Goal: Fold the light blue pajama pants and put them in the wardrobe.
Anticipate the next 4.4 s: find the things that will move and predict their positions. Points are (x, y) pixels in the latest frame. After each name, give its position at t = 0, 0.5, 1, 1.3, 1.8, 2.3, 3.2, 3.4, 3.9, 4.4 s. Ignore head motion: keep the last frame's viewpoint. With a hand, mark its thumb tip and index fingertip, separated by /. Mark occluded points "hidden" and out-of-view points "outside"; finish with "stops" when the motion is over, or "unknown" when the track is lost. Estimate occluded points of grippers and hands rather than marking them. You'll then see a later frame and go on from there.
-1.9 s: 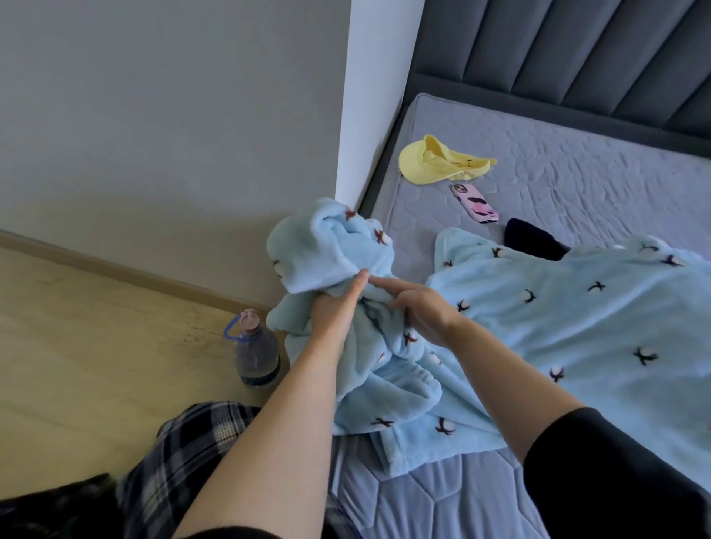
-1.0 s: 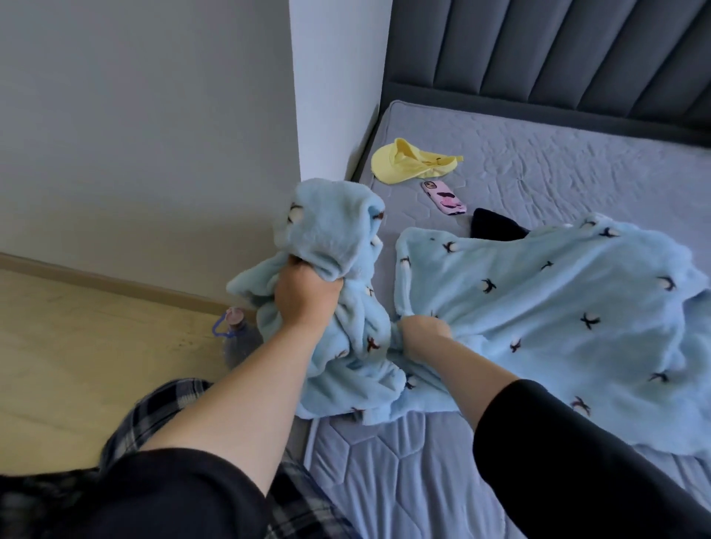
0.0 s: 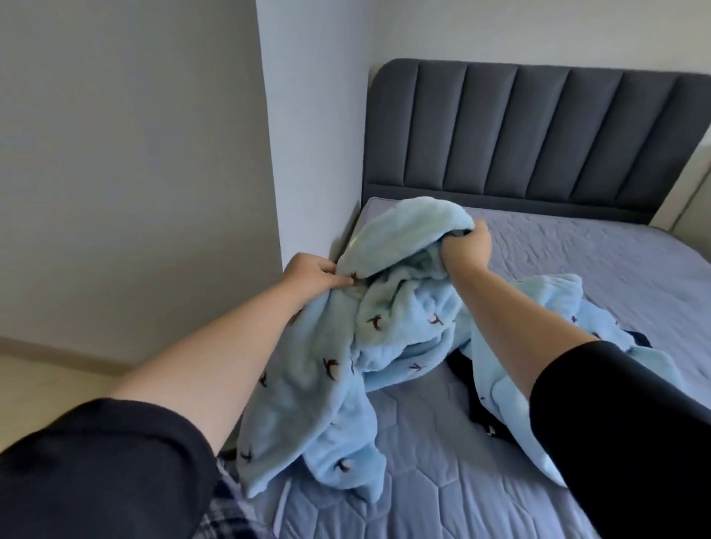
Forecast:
light blue pajama pants: (355, 328) (352, 392) (340, 404) (341, 414) (355, 430) (347, 396) (341, 370) (342, 378) (339, 366) (339, 364)
left hand: (353, 281)/(343, 280) (330, 401)/(330, 371) (320, 397)/(311, 397) (340, 382)/(317, 415) (327, 392)/(312, 351) (291, 357)/(294, 349) (284, 353)/(290, 336) (300, 380)/(304, 372) (333, 402)/(318, 345) (314, 371)/(322, 377)
right hand: (449, 238)/(453, 229) (372, 392)/(369, 348) (360, 413)/(369, 414) (352, 357)/(347, 344) (388, 386)/(393, 354) (393, 279)/(396, 275) (373, 310)/(370, 298) (329, 442)/(340, 405) (345, 356)/(339, 359) (328, 387)/(334, 368)

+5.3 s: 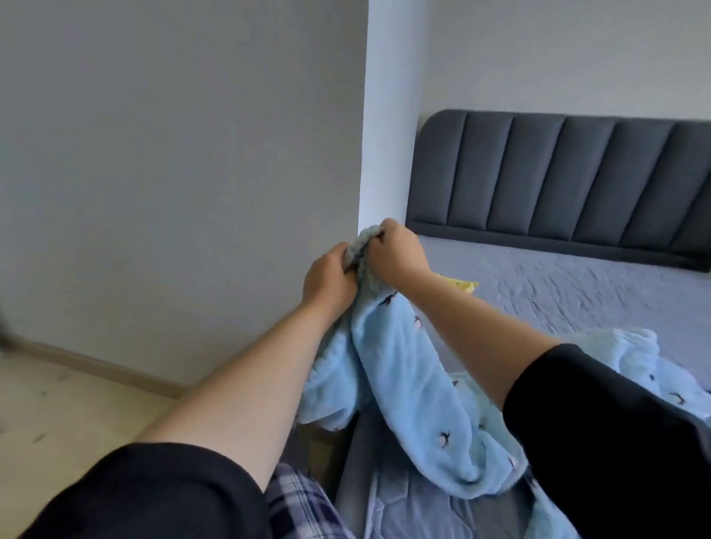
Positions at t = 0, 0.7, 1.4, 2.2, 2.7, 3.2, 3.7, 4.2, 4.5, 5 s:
light blue pajama pants: (400, 367) outside outside outside outside (6, 311) outside outside outside outside
left hand: (350, 265)/(354, 268) outside outside outside outside outside outside outside outside outside

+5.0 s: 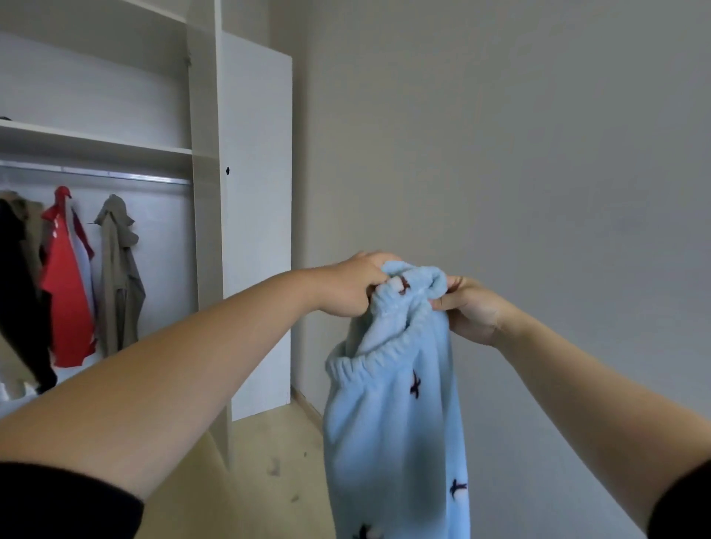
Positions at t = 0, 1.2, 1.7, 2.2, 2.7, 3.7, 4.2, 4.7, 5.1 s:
light blue pajama pants: (397, 422) (439, 441) (447, 448) (437, 468) (431, 469) (426, 384) (442, 377) (509, 328) outside
left hand: (369, 293)/(401, 289) (427, 340)/(425, 329) (417, 343)/(410, 336) (436, 337)/(445, 344) (435, 344)/(421, 353) (400, 253)/(380, 234) (413, 256)/(422, 262) (486, 162)/(471, 167) outside
right hand: (421, 307)/(410, 297) (459, 315)/(444, 305) (463, 317)/(456, 310) (466, 349)/(445, 338) (476, 346)/(458, 341) (484, 211)/(457, 224) (507, 201)/(488, 234) (618, 171)/(619, 177) outside

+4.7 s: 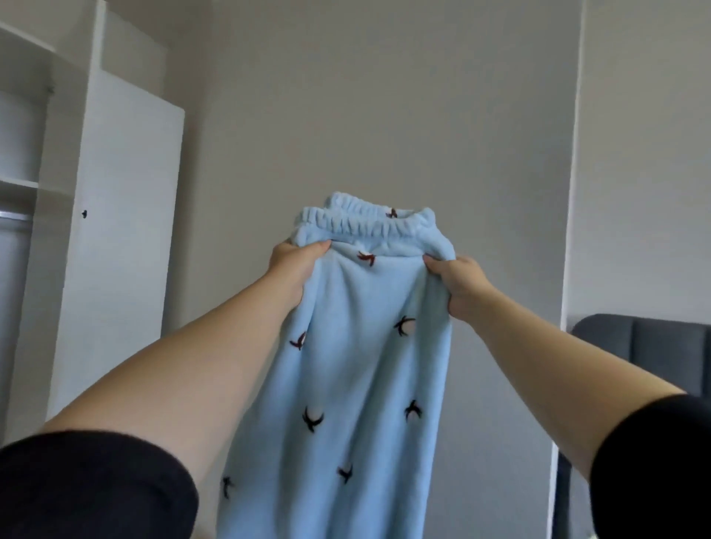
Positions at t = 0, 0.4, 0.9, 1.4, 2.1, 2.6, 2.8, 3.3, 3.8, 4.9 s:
light blue pajama pants: (350, 383) (546, 276) outside outside outside outside outside outside outside outside
left hand: (331, 244)/(322, 245) (482, 78)/(462, 121) (673, 257)/(654, 262) (709, 283)/(703, 284) outside outside outside outside outside outside
right hand: (419, 259)/(420, 263) (653, 53)/(663, 64) outside outside outside outside outside outside outside outside

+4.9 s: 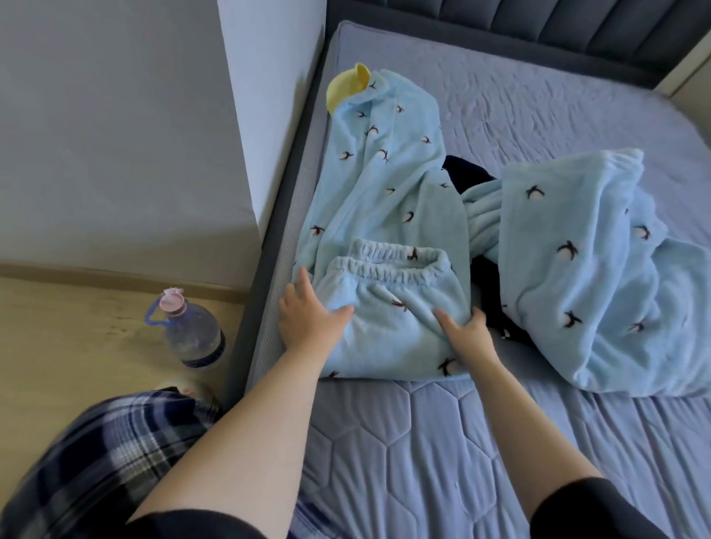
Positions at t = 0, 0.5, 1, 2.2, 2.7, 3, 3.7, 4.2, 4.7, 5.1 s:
light blue pajama pants: (387, 244) (390, 246) (416, 325) (400, 296) (390, 289) (390, 291) (403, 323) (402, 323) (406, 327) (421, 344)
left hand: (351, 302)/(301, 264) (334, 324)/(307, 301) (377, 396)/(342, 422) (343, 260)/(336, 257) (333, 269)/(326, 275) (325, 255)/(322, 252) (360, 286)/(367, 283) (394, 368)/(404, 345) (415, 383)/(416, 395) unknown
right hand: (434, 308)/(464, 307) (435, 333)/(450, 336) (474, 377)/(490, 367) (360, 215)/(357, 210) (365, 175)/(371, 185) (361, 209)/(361, 213) (451, 309)/(443, 305) (449, 512)/(429, 416) (461, 388)/(457, 373) (464, 336)/(455, 332)

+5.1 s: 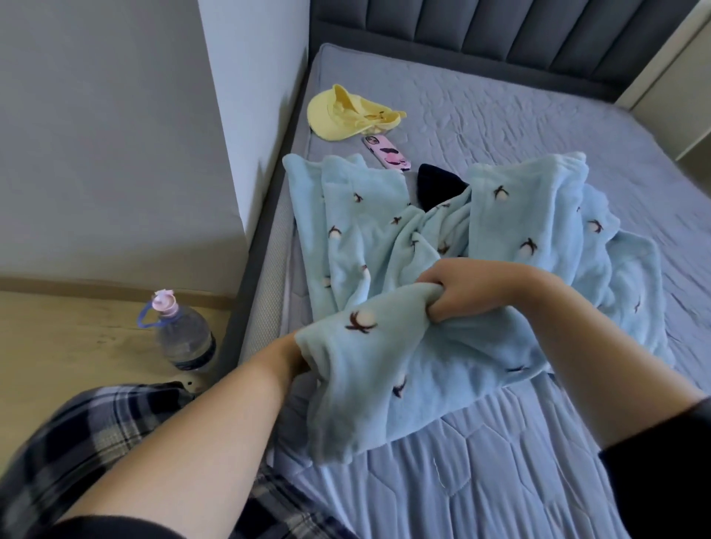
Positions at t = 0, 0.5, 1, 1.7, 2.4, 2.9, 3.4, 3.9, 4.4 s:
light blue pajama pants: (394, 328) (386, 320) (384, 322) (382, 289) (381, 296) (366, 299) (361, 306) (377, 320) (377, 320)
right hand: (431, 317)/(424, 314) (401, 318)/(407, 319) (395, 231)/(393, 219) (377, 182)/(384, 178) (383, 193)/(391, 198) (339, 236)/(352, 213) (342, 239)/(355, 216) (374, 248)/(368, 231) (420, 268)/(417, 268)

